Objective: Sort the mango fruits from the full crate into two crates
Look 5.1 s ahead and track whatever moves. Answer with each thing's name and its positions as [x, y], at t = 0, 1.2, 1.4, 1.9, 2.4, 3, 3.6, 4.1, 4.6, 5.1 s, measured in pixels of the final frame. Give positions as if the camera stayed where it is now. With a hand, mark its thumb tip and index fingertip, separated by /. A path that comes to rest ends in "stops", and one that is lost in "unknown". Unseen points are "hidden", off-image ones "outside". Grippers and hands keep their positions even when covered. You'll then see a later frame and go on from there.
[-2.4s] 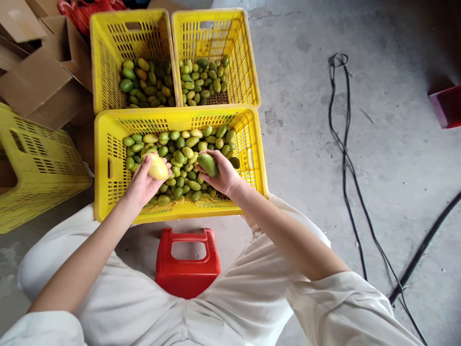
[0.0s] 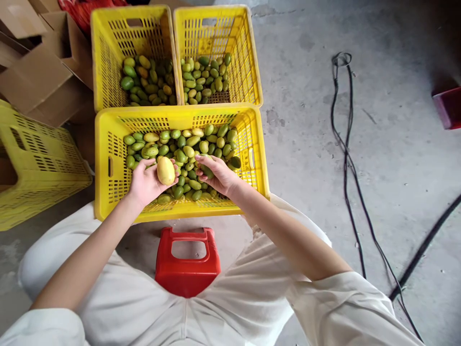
yellow mango: [166, 170] [169, 170] [157, 174] [152, 176] [172, 173] [161, 179] [171, 174] [154, 176] [154, 174] [160, 176]
left hand: [160, 157]/[168, 159] [172, 161]/[169, 160] [168, 165]/[158, 161] [157, 144]/[155, 168] [180, 173]/[177, 164] [173, 152]/[168, 170] [169, 163]/[174, 162] [162, 164]/[163, 161] [154, 154]/[159, 161] [172, 169]/[161, 165]
right hand: [187, 156]/[201, 159] [194, 161]/[198, 156] [199, 155]/[192, 157] [188, 154]/[198, 156] [199, 155]/[198, 157] [183, 155]/[198, 166] [197, 152]/[204, 153] [200, 153]/[197, 154] [190, 153]/[204, 156] [193, 146]/[198, 154]

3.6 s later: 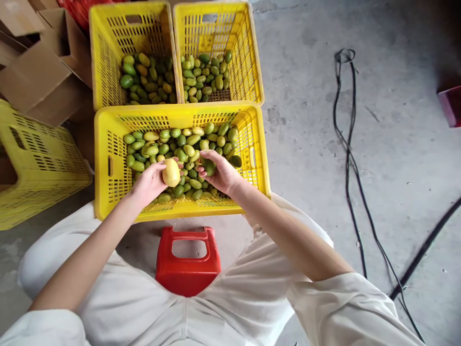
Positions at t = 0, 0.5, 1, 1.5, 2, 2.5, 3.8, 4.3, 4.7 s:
yellow mango: [171, 173] [154, 176] [154, 173] [160, 176] [166, 172] [159, 170] [153, 161] [159, 158] [155, 160]
small green mango: [208, 166] [202, 164] [205, 168] [204, 163] [203, 166] [208, 159] [203, 160] [198, 157] [210, 158]
left hand: [169, 162]/[173, 161] [162, 163]/[162, 160] [154, 153]/[159, 160] [172, 168]/[161, 165] [162, 163]/[168, 157] [171, 169]/[161, 160] [149, 141]/[158, 148] [150, 147]/[153, 150] [146, 139]/[158, 151]
right hand: [197, 150]/[204, 152] [200, 152]/[197, 153] [190, 152]/[204, 155] [193, 145]/[198, 153] [196, 151]/[192, 159] [187, 149]/[204, 155] [190, 159]/[194, 147] [194, 141]/[201, 152] [208, 126]/[211, 152]

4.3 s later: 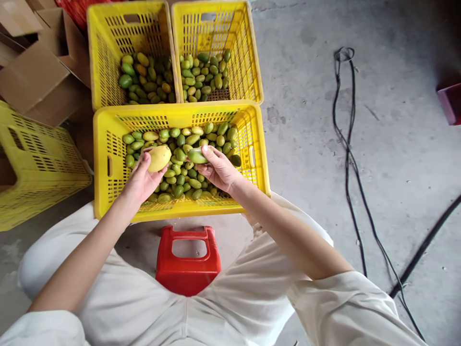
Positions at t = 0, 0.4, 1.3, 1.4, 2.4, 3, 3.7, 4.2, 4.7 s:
yellow mango: [158, 158] [155, 160] [166, 163] [168, 164] [156, 167] [162, 167] [165, 161] [170, 170] [168, 167]
small green mango: [197, 157] [209, 158] [205, 163] [202, 161] [209, 164] [207, 163] [207, 159] [201, 165] [201, 160]
left hand: [149, 147]/[152, 150] [145, 139]/[157, 151] [163, 152]/[165, 152] [163, 150]/[163, 155] [168, 157]/[160, 159] [159, 145]/[168, 153] [160, 152]/[164, 150] [170, 155]/[169, 161] [165, 157]/[171, 155]
right hand: [193, 141]/[201, 152] [207, 126]/[210, 151] [196, 151]/[202, 153] [191, 151]/[201, 153] [186, 152]/[204, 153] [199, 139]/[199, 154] [205, 144]/[198, 147] [191, 150]/[193, 155] [200, 151]/[193, 151]

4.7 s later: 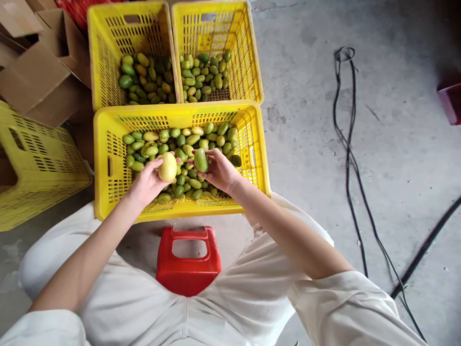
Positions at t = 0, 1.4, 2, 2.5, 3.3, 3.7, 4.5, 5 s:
yellow mango: [168, 167] [159, 164] [164, 165] [158, 167] [167, 187] [167, 185] [141, 123] hidden
left hand: [165, 157]/[171, 155] [156, 144]/[163, 153] [160, 146]/[162, 155] [160, 152]/[155, 155] [177, 173]/[172, 177] [172, 174]/[171, 177] [124, 112]/[135, 110] [137, 151]/[137, 150]
right hand: [200, 151]/[193, 151] [199, 153]/[196, 148] [191, 146]/[198, 147] [201, 149]/[206, 150] [205, 147]/[202, 152] [195, 168]/[192, 169] [200, 194]/[197, 199] [199, 194]/[197, 200]

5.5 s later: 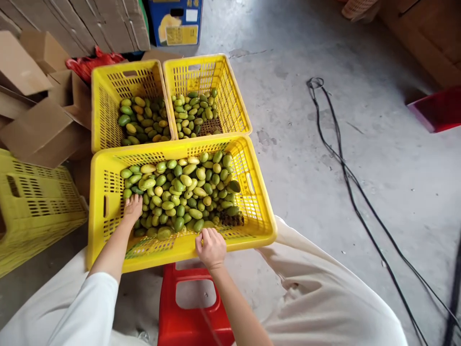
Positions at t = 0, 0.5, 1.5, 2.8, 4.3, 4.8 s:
large yellow-green mango: hidden hidden hidden [152, 216] [138, 214] [145, 207]
dark green mango: hidden hidden hidden [204, 199] [215, 193] [213, 189]
left hand: [142, 206]/[146, 199] [135, 200]/[144, 200] [140, 200]/[145, 204] [149, 211]/[150, 207] [136, 200]/[143, 197] [135, 197]/[147, 185]
right hand: [203, 234]/[200, 240] [199, 234]/[197, 238] [229, 219]/[225, 209] [203, 206]/[203, 188] [205, 181]/[207, 181] [206, 183]/[212, 180]

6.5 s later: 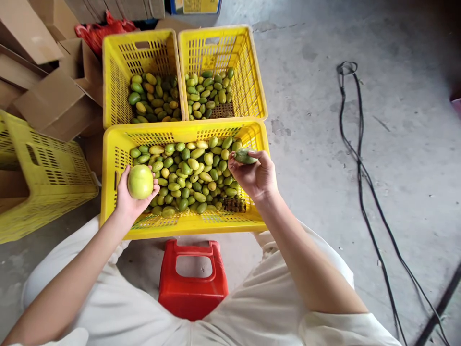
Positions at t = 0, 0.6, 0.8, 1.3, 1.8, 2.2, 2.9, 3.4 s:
large yellow-green mango: [140, 182] [149, 180] [150, 179] [151, 183] [143, 183] [143, 179] [146, 173] [147, 175]
dark green mango: [246, 157] [242, 162] [234, 162] [222, 166] [226, 169] [230, 173] [222, 170] [227, 168]
left hand: [130, 165]/[146, 166] [142, 166]/[148, 169] [141, 164]/[149, 169] [148, 165]/[147, 168] [137, 169]/[147, 169] [135, 171]/[147, 163] [129, 162]/[142, 163] [137, 161]/[145, 160]
right hand: [243, 146]/[249, 150] [242, 141]/[240, 150] [231, 143]/[228, 152] [223, 150]/[222, 155] [229, 158]/[225, 154] [220, 157]/[229, 164] [219, 159]/[222, 158] [224, 157]/[227, 160]

